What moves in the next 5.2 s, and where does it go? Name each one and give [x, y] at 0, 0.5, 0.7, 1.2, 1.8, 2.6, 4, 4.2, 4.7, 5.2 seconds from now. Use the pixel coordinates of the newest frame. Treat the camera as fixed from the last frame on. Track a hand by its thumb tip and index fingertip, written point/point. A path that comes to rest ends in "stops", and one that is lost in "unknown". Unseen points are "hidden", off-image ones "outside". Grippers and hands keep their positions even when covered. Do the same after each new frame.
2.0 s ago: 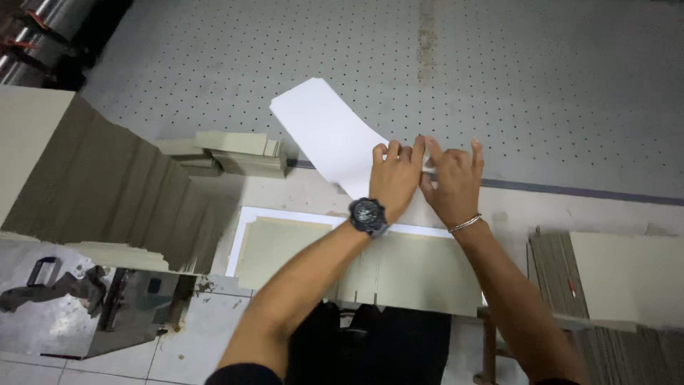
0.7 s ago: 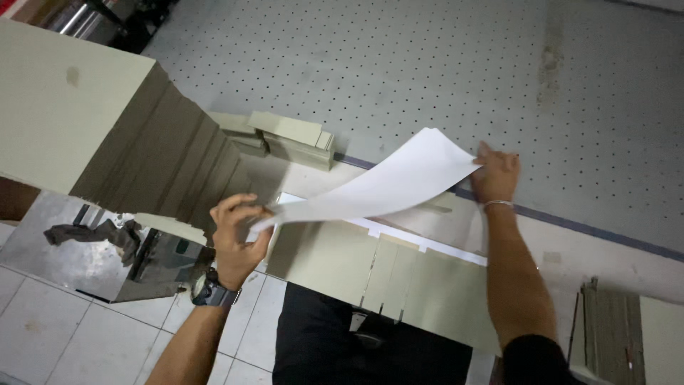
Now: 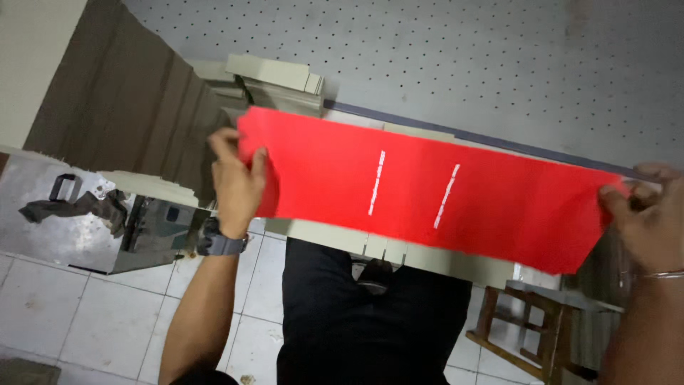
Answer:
red cover sheet with white back: [415, 189] [395, 237] [394, 233] [395, 229] stops
left hand: [257, 149]/[240, 137] [280, 197]/[285, 175] [282, 191]/[287, 170] [284, 190]/[289, 170] [286, 193]/[289, 173] [296, 187]/[291, 170] [314, 191]/[294, 166] [313, 191]/[299, 165] [312, 222]/[312, 193] [275, 230]/[290, 212]
right hand: [605, 186]/[637, 171] [545, 242]/[566, 244] [540, 235]/[565, 242] [538, 232]/[564, 237] [513, 226]/[538, 234] [513, 226]/[537, 232] [368, 218]/[395, 193] [358, 214]/[385, 190] [396, 242]/[428, 212] [507, 287]/[501, 268]

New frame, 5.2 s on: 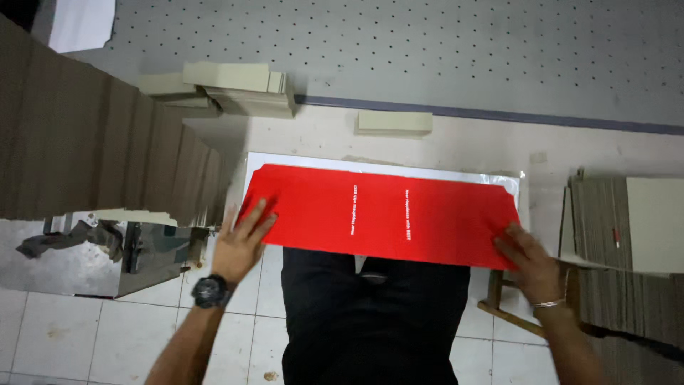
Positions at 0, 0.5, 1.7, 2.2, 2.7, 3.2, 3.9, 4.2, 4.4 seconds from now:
red cover sheet with white back: [381, 214] [441, 49] [493, 83] stops
narrow grey cardboard strip: hidden hidden [452, 199] [390, 219] [388, 224] [390, 212] stops
narrow grey cardboard strip: hidden hidden [401, 122] [364, 232] [367, 227] [370, 217] [368, 204] stops
left hand: [262, 235]/[273, 216] outside [385, 135]/[381, 112] [359, 227]/[364, 240] [359, 233]/[347, 240] [371, 257]/[371, 207] [391, 248]/[380, 199] [529, 237]/[544, 201] [628, 285]/[655, 231]
right hand: [505, 259]/[496, 241] [629, 31]/[669, 10] [445, 219]/[468, 200] [379, 238]/[396, 219] [382, 236]/[393, 217] [383, 223]/[390, 198] [431, 226]/[452, 198] [653, 283]/outside [663, 282]/outside

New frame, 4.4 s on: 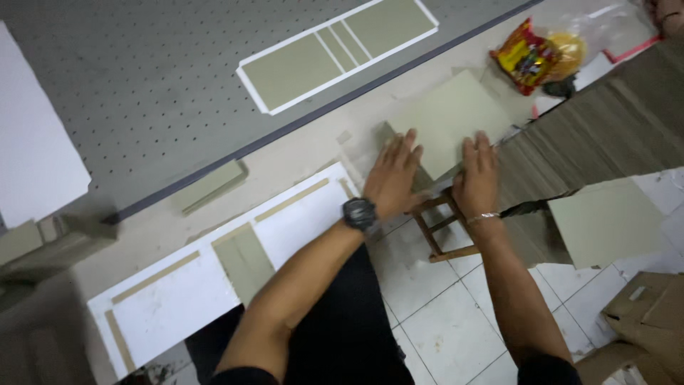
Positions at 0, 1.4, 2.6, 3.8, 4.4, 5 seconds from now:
large grey cardboard panel: [449, 123] [319, 229] [174, 319] [188, 308] [182, 314] [170, 309]
large grey cardboard panel: hidden [351, 202] [329, 230] [315, 230] stops
left hand: [432, 194]/[420, 147] [278, 237]/[282, 237] [180, 355]/[184, 360] [190, 339]/[197, 343] [157, 353]/[188, 355] [212, 289]/[193, 276]
right hand: [463, 172]/[467, 138] [355, 231]/[350, 212] [326, 254]/[328, 265] [210, 305]/[205, 272] [236, 264]/[224, 239] [281, 251]/[272, 233]

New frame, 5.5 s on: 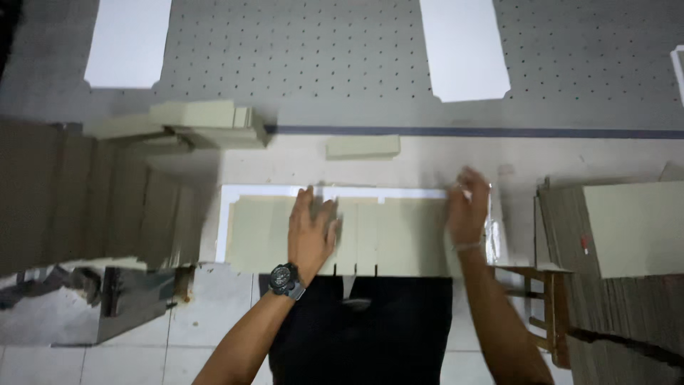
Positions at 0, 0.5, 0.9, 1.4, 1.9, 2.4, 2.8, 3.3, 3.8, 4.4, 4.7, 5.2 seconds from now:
red cover sheet with white back: [128, 38] [128, 38] [128, 38] [128, 38] [128, 38] [128, 38] [259, 0] outside [330, 55] [314, 114] [363, 159] [381, 257]
left hand: [336, 218]/[332, 200] [428, 133]/[430, 113] [348, 120]/[343, 97] [270, 193]/[262, 178] [286, 201]/[283, 189] [269, 93]/[258, 74] [254, 84]/[241, 43] [271, 45]/[278, 28] [278, 49]/[287, 6] [124, 184]/[76, 196] [153, 182]/[137, 178] [246, 230]/[254, 212]
right hand: [455, 185]/[467, 170] [571, 76]/[555, 83] [458, 88]/[447, 85] [299, 60]/[294, 68] [252, 52]/[272, 42] [289, 38]/[289, 46] [304, 35]/[303, 45] [321, 46]/[346, 40] [360, 90]/[392, 31] [474, 73]/[478, 37] [545, 130]/[576, 81] [528, 232]/[563, 226]

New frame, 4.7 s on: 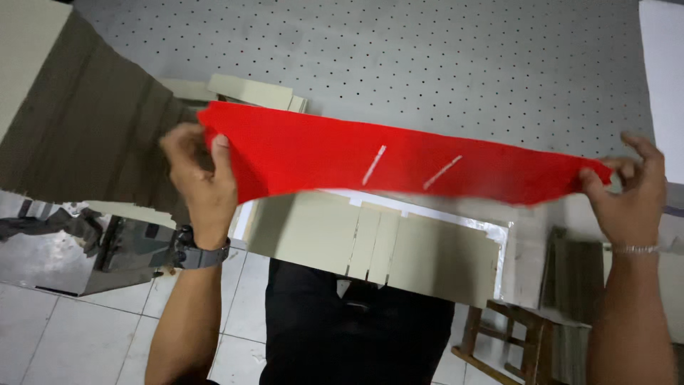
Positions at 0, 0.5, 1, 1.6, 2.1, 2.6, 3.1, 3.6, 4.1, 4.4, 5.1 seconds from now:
red cover sheet with white back: [406, 164] [393, 262] [377, 252] stops
left hand: [219, 139]/[203, 132] [269, 209]/[281, 193] [261, 205]/[273, 187] [257, 208]/[272, 189] [262, 205]/[273, 189] [262, 205]/[270, 189] [299, 210]/[273, 184] [293, 209]/[273, 187] [292, 207]/[273, 186] [291, 207]/[277, 187] [287, 214]/[266, 189]
right hand: [582, 175]/[623, 135] [539, 269]/[575, 270] [515, 256]/[548, 260] [503, 256]/[527, 256] [490, 242]/[516, 251] [489, 242]/[513, 249] [454, 221]/[498, 219] [339, 234]/[361, 207] [407, 243]/[434, 224] [345, 229]/[368, 204] [384, 251]/[417, 223]

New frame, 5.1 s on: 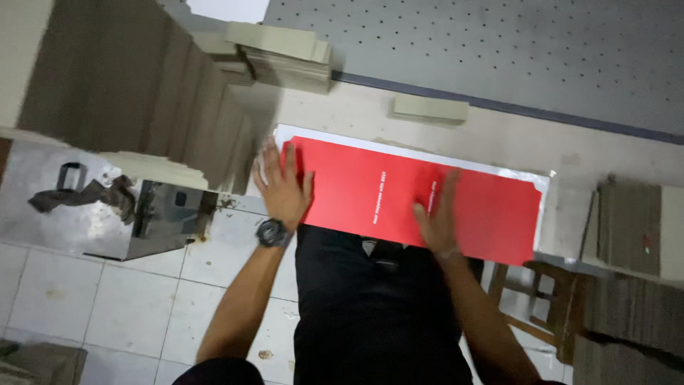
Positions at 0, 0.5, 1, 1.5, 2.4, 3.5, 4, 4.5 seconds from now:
red cover sheet with white back: [405, 202] [405, 202] [473, 98] [636, 58] stops
narrow grey cardboard strip: hidden hidden [488, 98] [649, 60] stops
narrow grey cardboard strip: hidden hidden [461, 94] [626, 56] stops
large grey cardboard panel: hidden hidden [375, 91] [562, 45] stops
large grey cardboard panel: hidden hidden [587, 112] outside stops
narrow grey cardboard strip: hidden hidden hidden [424, 102] [458, 201] [415, 205] [419, 197] [422, 196]
narrow grey cardboard strip: hidden hidden hidden hidden [444, 98] [398, 215] [402, 195] [423, 193]
left hand: [314, 170]/[291, 144] [292, 211]/[305, 195] [315, 47]/[304, 21] [389, 21]/[387, 2] [419, 114]/[417, 92] [387, 259]/[400, 206] [388, 237]/[402, 190] [421, 241]/[432, 180]
right hand: [415, 204]/[450, 174] [514, 256]/[508, 234] [655, 111]/outside [475, 99]/[485, 71] [462, 210]/[465, 208] [408, 217]/[416, 191] [409, 205]/[418, 183] [527, 240]/[568, 223]

